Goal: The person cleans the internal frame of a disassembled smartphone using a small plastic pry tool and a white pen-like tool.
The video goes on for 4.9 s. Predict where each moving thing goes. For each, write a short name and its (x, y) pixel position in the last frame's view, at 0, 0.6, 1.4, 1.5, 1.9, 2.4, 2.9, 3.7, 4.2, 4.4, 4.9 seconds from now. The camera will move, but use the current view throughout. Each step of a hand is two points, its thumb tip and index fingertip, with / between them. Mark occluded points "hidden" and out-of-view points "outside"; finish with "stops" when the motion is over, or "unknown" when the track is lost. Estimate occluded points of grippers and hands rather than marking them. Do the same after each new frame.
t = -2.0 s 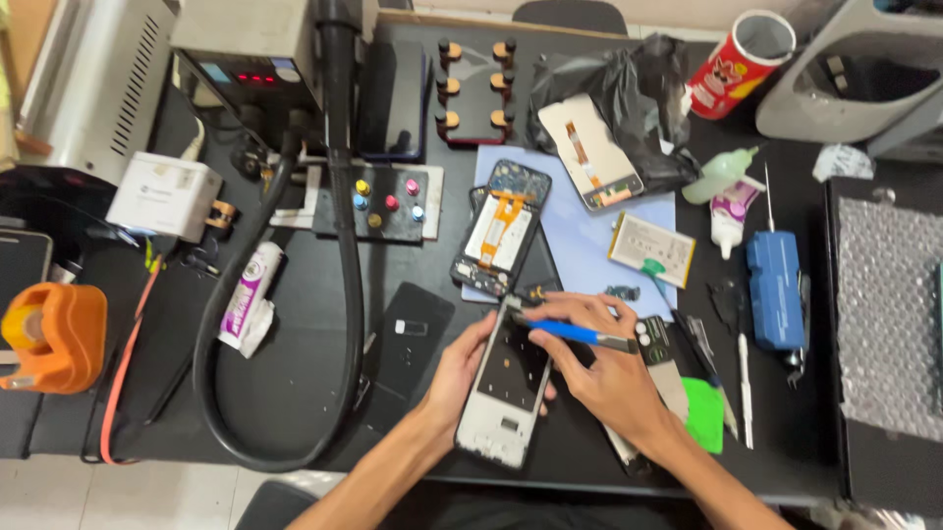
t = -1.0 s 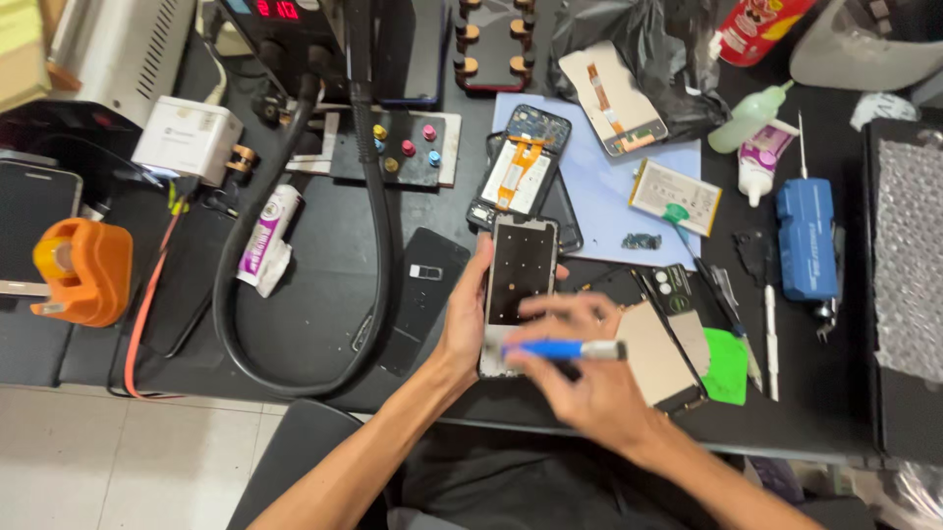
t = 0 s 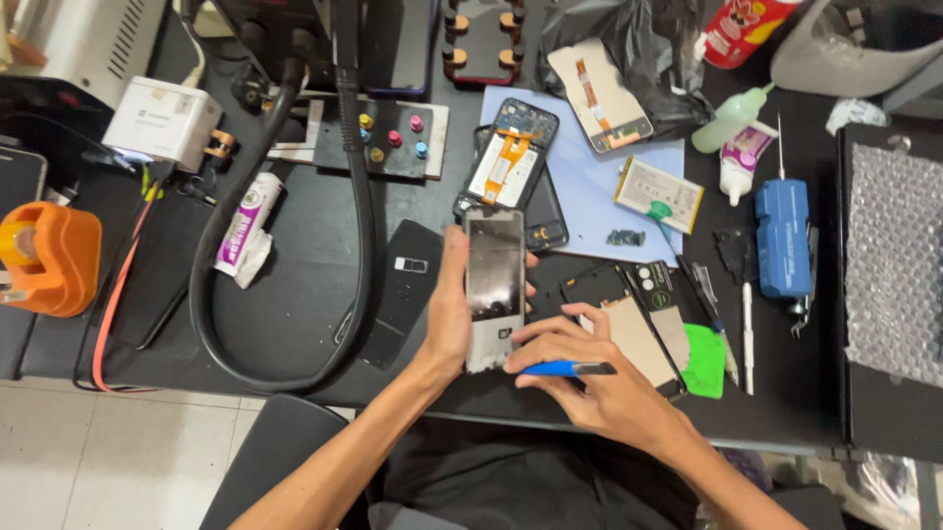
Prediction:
black and silver phone frame: (495, 290) (494, 299) (518, 325) (516, 325) (544, 353) (544, 358) (544, 374) (553, 387) (547, 386) (551, 395) (552, 402)
blue-handled cleaning tool: (563, 370) (577, 351) (602, 344) (601, 349) (628, 298) (643, 297) (760, 291) (648, 324) (632, 327) (687, 313) (774, 258)
left hand: (450, 235)/(515, 243) (452, 253)/(492, 248) (482, 272)/(522, 275) (481, 272)/(521, 272) (521, 292)/(557, 302) (520, 295)/(560, 300) (518, 294)/(594, 317) (535, 313)/(602, 338) (533, 313)/(592, 354) (540, 318)/(606, 360) (547, 321)/(617, 355)
right hand: (523, 391)/(518, 377) (540, 358)/(541, 348) (561, 343)/(562, 335) (558, 352)/(562, 344) (584, 299)/(585, 290) (599, 296)/(601, 288) (707, 288)/(697, 280) (596, 326)/(600, 307) (585, 326)/(587, 312) (626, 319)/(628, 309) (723, 274)/(735, 265)

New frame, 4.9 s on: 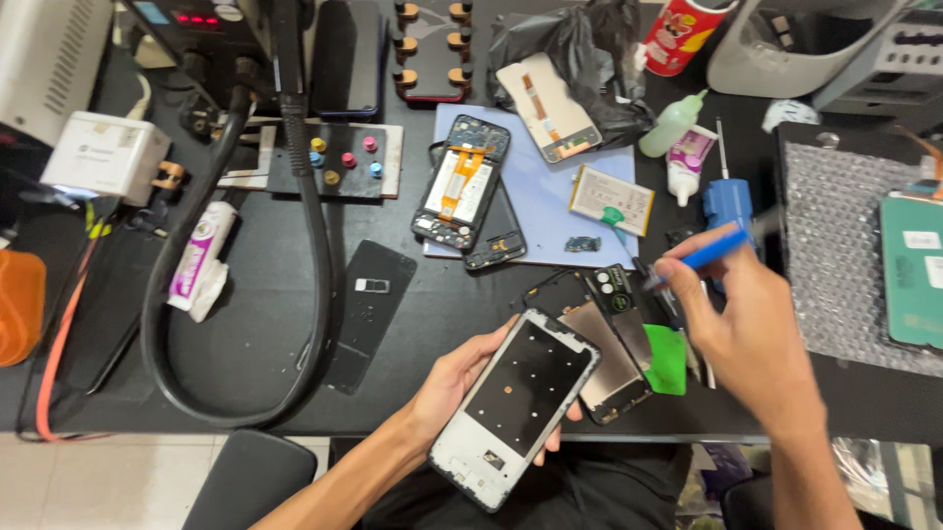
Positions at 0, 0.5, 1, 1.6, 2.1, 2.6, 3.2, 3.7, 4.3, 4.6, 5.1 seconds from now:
black and silver phone frame: (514, 408) (505, 399) (504, 391) (482, 348) (487, 355) (484, 360) (453, 346) (453, 350) (455, 375) (439, 344) (434, 336)
blue-handled cleaning tool: (713, 250) (686, 271) (676, 287) stops
white pen-like blade tool: (709, 368) (709, 368) (709, 368) (672, 311) (692, 296) (693, 279) (673, 272) (597, 391) (569, 394) (571, 389) (593, 387)
left hand: (505, 327)/(574, 355) (495, 318)/(564, 347) (491, 310)/(562, 339) (433, 294)/(506, 294) (432, 303)/(505, 311) (424, 308)/(511, 316) (436, 332)/(474, 315) (470, 346)/(435, 299) (472, 366)/(442, 328) (449, 344)/(422, 298) (443, 334)/(424, 288)
right hand: (667, 269)/(678, 260) (687, 300)/(703, 273) (702, 301)/(715, 290) (707, 314)/(732, 282) (731, 296)/(730, 272) (734, 293)/(714, 282) (725, 310)/(709, 262) (565, 389)/(562, 364) (534, 386)/(544, 375) (537, 386)/(542, 370) (550, 382)/(555, 368)

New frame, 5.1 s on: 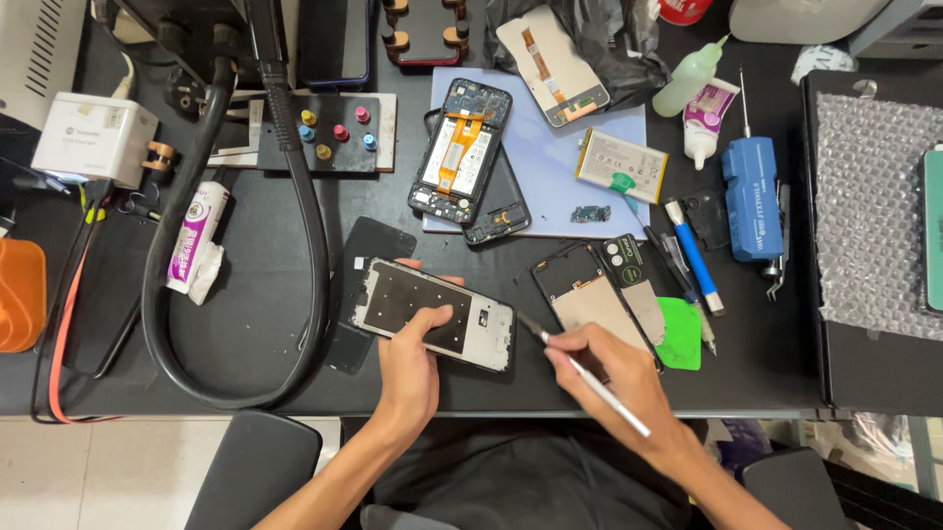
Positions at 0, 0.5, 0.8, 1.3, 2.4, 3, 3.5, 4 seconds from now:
black and silver phone frame: (433, 314) (452, 311) (450, 312) (451, 313) (455, 317) (440, 340) (443, 358) (439, 357)
white pen-like blade tool: (589, 377) (583, 409) (587, 407) (578, 397) (581, 428) (605, 480) (601, 486) (597, 476)
left hand: (442, 312)/(422, 264) (457, 307)/(453, 265) (456, 306)/(453, 265) (456, 306)/(453, 265) (468, 320)/(471, 255) (454, 336)/(481, 292) (461, 353)/(489, 305) (458, 356)/(484, 305)
right hand: (555, 359)/(559, 345) (552, 388)/(559, 372) (554, 385)/(559, 369) (548, 382)/(550, 366) (547, 404)/(554, 388) (576, 449)/(579, 431) (576, 453)/(584, 456) (568, 449)/(575, 439)

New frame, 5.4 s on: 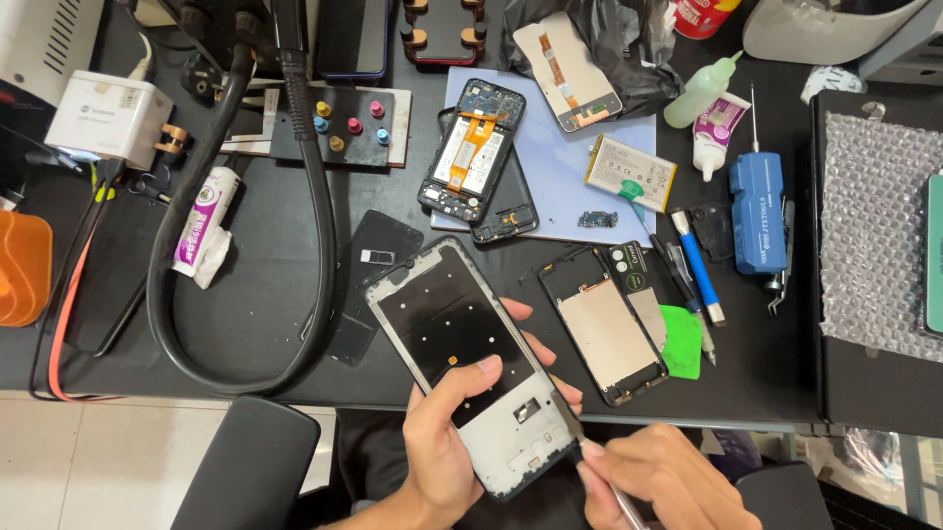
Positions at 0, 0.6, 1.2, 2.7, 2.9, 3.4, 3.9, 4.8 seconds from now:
black and silver phone frame: (471, 365) (475, 365) (459, 350) (441, 325) (440, 326) (444, 325) (451, 329) (461, 340)
white pen-like blade tool: (613, 486) (617, 488) (612, 484) (608, 465) (607, 465) (602, 460) (601, 458) (613, 476)
left hand: (485, 363)/(521, 311) (487, 363)/(522, 313) (471, 343)/(502, 296) (459, 323)/(481, 276) (463, 329)/(484, 281) (466, 328)/(484, 281) (470, 328)/(487, 282) (470, 331)/(503, 284)
right hand: (585, 452)/(599, 447) (590, 453)/(597, 451) (584, 452)/(597, 460) (577, 433)/(591, 422) (574, 435)/(586, 418) (566, 435)/(573, 414) (571, 433)/(578, 421) (593, 447)/(604, 454)

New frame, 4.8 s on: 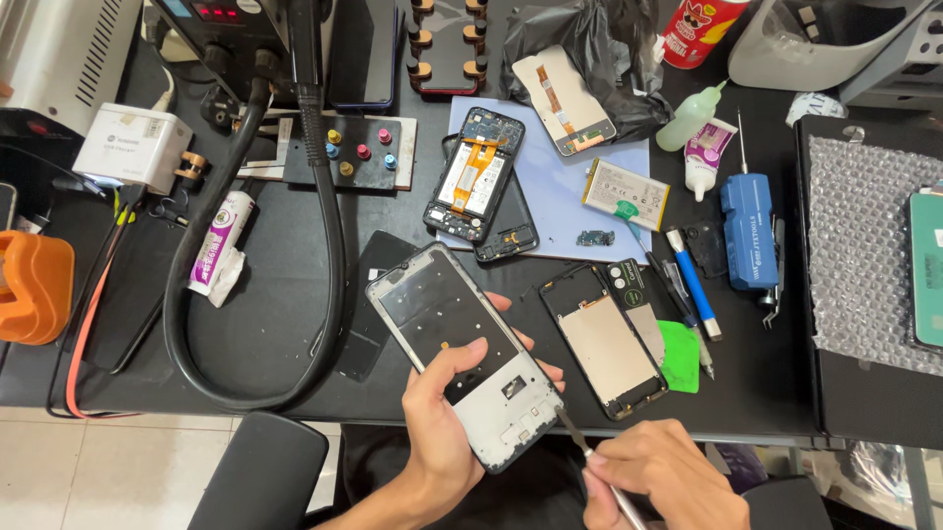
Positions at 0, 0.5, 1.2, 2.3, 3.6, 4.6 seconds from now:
black and silver phone frame: (464, 355) (456, 354) (456, 338) (461, 322) (467, 311) (463, 303)
white pen-like blade tool: (611, 486) (615, 480) (596, 456) (584, 437) (584, 416) (581, 401)
left hand: (473, 345)/(504, 301) (477, 354)/(500, 305) (470, 333)/(482, 297) (479, 323)/(484, 295) (484, 310)/(494, 282) (480, 300)/(486, 272)
right hand: (592, 458)/(603, 464) (594, 459)/(606, 457) (560, 421)/(575, 408) (548, 405)/(556, 390) (548, 383)/(556, 367) (548, 377)/(552, 361)

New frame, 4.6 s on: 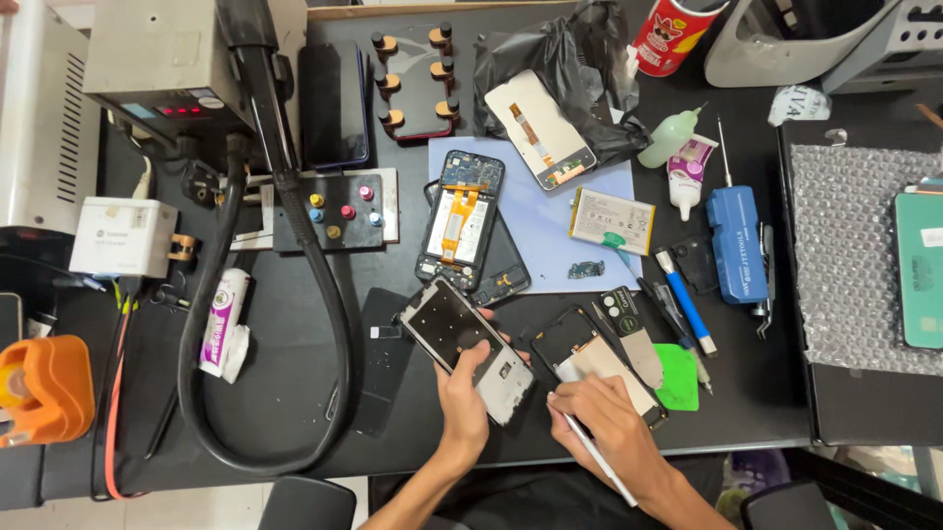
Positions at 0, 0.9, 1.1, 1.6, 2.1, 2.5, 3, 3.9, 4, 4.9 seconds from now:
black and silver phone frame: (466, 349) (462, 353) (458, 355) (456, 357) (453, 357) (457, 361) (469, 370) (440, 368) (444, 370) (473, 372)
white pen-like blade tool: (588, 442) (590, 456) (585, 451) (579, 452) (580, 458) (584, 463) (588, 463) (586, 479) (581, 477) (684, 372)
left hand: (482, 346)/(486, 316) (479, 349)/(484, 319) (474, 353)/(477, 321) (470, 356)/(475, 322) (467, 356)/(475, 324) (469, 361)/(477, 329) (483, 371)/(491, 338) (460, 370)/(470, 329) (462, 372)/(474, 331) (491, 372)/(499, 338)
right hand: (554, 417)/(556, 404) (553, 429)/(556, 413) (551, 428)/(552, 412) (544, 427)/(546, 413) (545, 429)/(546, 416) (547, 433)/(548, 419) (551, 434)/(553, 421) (545, 439)/(551, 430) (541, 437)/(545, 426) (664, 330)/(670, 309)

